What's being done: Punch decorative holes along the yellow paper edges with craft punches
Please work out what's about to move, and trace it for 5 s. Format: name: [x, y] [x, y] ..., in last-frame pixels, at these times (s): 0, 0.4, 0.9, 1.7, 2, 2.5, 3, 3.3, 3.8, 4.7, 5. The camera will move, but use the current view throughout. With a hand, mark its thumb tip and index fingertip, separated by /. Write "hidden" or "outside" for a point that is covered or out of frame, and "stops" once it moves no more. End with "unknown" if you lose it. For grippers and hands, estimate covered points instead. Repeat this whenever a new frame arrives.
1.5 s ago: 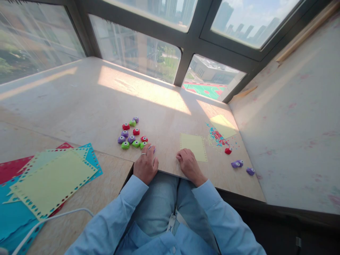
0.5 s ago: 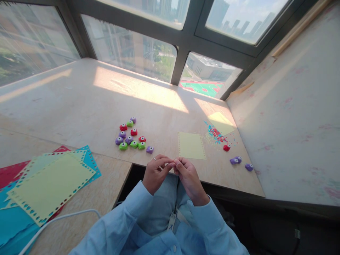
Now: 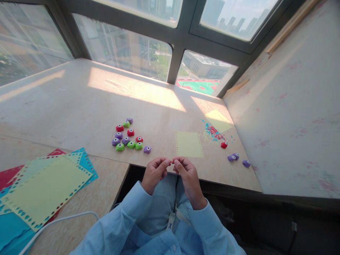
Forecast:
left hand: [171, 159]/[170, 165] [171, 162]/[172, 166] [173, 165]/[175, 168] [175, 167]/[175, 170] [175, 167]/[174, 171] [175, 166]/[175, 170] [174, 166]/[175, 172] [176, 169]/[176, 174] stops
right hand: [176, 161]/[173, 161] [174, 166]/[170, 163] [177, 168]/[173, 166] [193, 163]/[190, 162] [206, 156]/[204, 156] [213, 149]/[211, 150] [214, 148]/[212, 149] [215, 148]/[214, 150] [215, 148]/[213, 150] [219, 148]/[216, 152] [218, 149]/[216, 147]

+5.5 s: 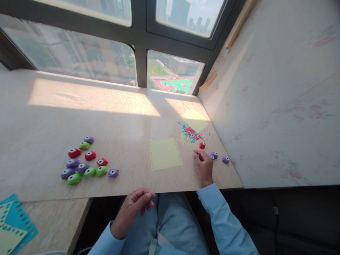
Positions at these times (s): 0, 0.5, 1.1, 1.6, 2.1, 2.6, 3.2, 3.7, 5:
yellow paper sheet with punched edges: [165, 154] [165, 154] [164, 161] [165, 162] [165, 163] [165, 164] [164, 163] [165, 161] [165, 161]
left hand: [153, 192]/[154, 198] [149, 167]/[154, 159] [160, 168]/[161, 162] [162, 169]/[162, 164] [151, 160]/[148, 154] [149, 161]/[149, 155] [153, 164]/[154, 159] [153, 164]/[153, 158] [158, 165]/[151, 152]
right hand: [195, 154]/[193, 152] [195, 154]/[193, 152] [195, 154]/[192, 152] [195, 154]/[192, 152] [194, 154]/[192, 152] [194, 154]/[192, 153] [179, 167]/[174, 163] [180, 166]/[175, 163] [177, 165]/[176, 158]

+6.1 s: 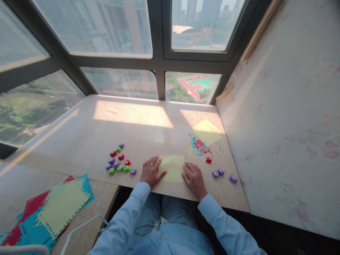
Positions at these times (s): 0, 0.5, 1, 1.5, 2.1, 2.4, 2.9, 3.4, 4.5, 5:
purple craft punch: [133, 171] [133, 171] [133, 171] [133, 171] [133, 171] [133, 171] [130, 166] [128, 156] stops
green craft punch: [126, 169] [126, 169] [126, 169] [126, 169] [126, 169] [126, 169] [123, 167] [122, 162] stops
red craft punch: [127, 162] [127, 162] [127, 162] [127, 162] [127, 162] [127, 162] [126, 161] [123, 153] stops
left hand: [165, 171]/[162, 160] [165, 170]/[161, 159] [164, 168]/[162, 159] [163, 168]/[162, 159] [161, 168]/[160, 160] [153, 173]/[155, 166] [136, 175]/[138, 170] [139, 165]/[139, 159] [168, 167]/[165, 156] [168, 166]/[166, 157]
right hand: [184, 173]/[182, 167] [184, 171]/[182, 168] [184, 170]/[182, 168] [188, 168]/[186, 164] [187, 168]/[187, 166] [187, 168]/[187, 166] stops

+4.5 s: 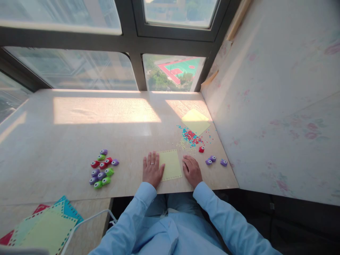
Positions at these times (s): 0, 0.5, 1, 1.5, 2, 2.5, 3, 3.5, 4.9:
purple craft punch: [209, 161] [209, 161] [209, 161] [208, 160] [189, 158] [185, 154] [185, 154] [184, 154] [179, 153]
left hand: [162, 165]/[158, 154] [163, 164]/[158, 154] [162, 163]/[158, 154] [163, 164]/[159, 154] [163, 166]/[159, 156] [177, 165]/[171, 152] [180, 167]/[175, 154] stops
right hand: [184, 164]/[181, 160] [185, 162]/[180, 160] [193, 163]/[188, 158] [209, 166]/[208, 159] [189, 160]/[188, 156] [185, 157]/[183, 152] [185, 156]/[184, 152] [184, 156]/[183, 152] [180, 154]/[178, 152]

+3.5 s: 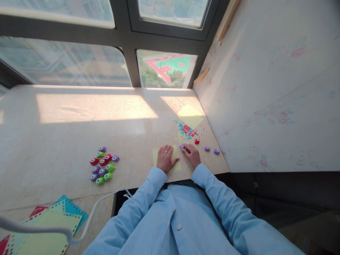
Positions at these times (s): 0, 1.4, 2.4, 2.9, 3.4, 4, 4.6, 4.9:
left hand: [179, 158]/[174, 147] [178, 157]/[175, 149] [177, 157]/[175, 150] [177, 157]/[174, 149] [176, 161]/[175, 148] [176, 161]/[174, 148] [162, 160]/[160, 150] [163, 159]/[160, 149]

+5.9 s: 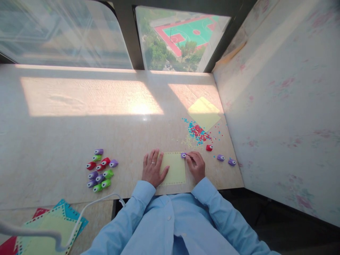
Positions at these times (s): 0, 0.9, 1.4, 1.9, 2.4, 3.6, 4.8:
purple craft punch: [184, 155] [183, 155] [184, 155] [183, 154] [183, 154] [192, 154] [202, 159]
right hand: [188, 157]/[186, 155] [189, 156]/[187, 153] [182, 151]/[188, 151] [181, 152]/[188, 151] [181, 152]/[188, 150] [191, 155]/[192, 150] [205, 159]/[203, 155]

